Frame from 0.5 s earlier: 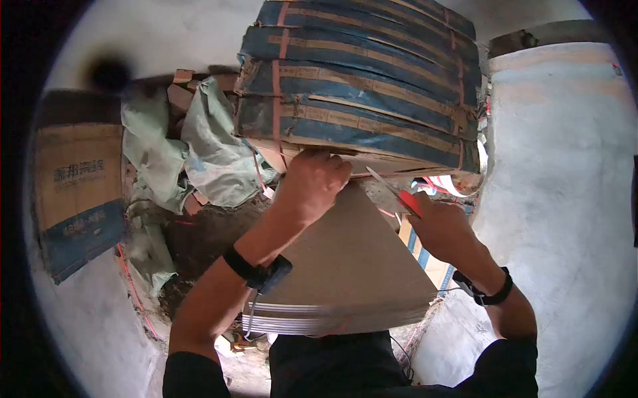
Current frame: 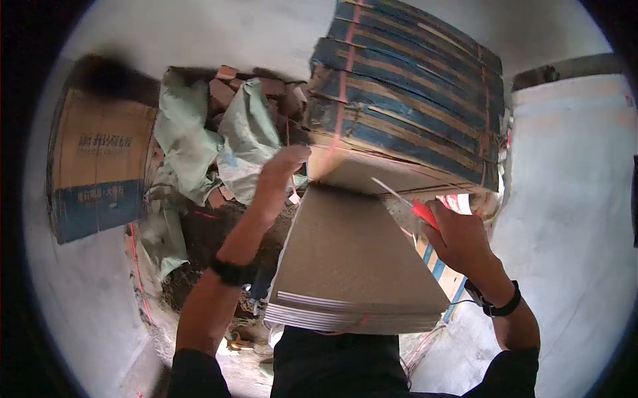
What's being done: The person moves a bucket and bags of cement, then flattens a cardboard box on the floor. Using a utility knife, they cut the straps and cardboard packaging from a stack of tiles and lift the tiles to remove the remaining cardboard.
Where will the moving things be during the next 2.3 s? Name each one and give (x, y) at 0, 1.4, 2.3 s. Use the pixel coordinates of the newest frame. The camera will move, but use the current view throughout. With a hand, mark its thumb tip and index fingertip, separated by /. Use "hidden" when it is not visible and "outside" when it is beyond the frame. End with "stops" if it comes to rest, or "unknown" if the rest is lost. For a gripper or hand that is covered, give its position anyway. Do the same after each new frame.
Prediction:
red utility knife: (420, 209) (458, 223) (457, 196)
pink packing strap: (480, 183) (480, 183) (458, 178)
left hand: (303, 168)/(306, 156) (382, 217)/(389, 195) (417, 208)/(427, 189)
right hand: (429, 229)/(432, 209) (464, 235)/(467, 220) (474, 212)/(470, 199)

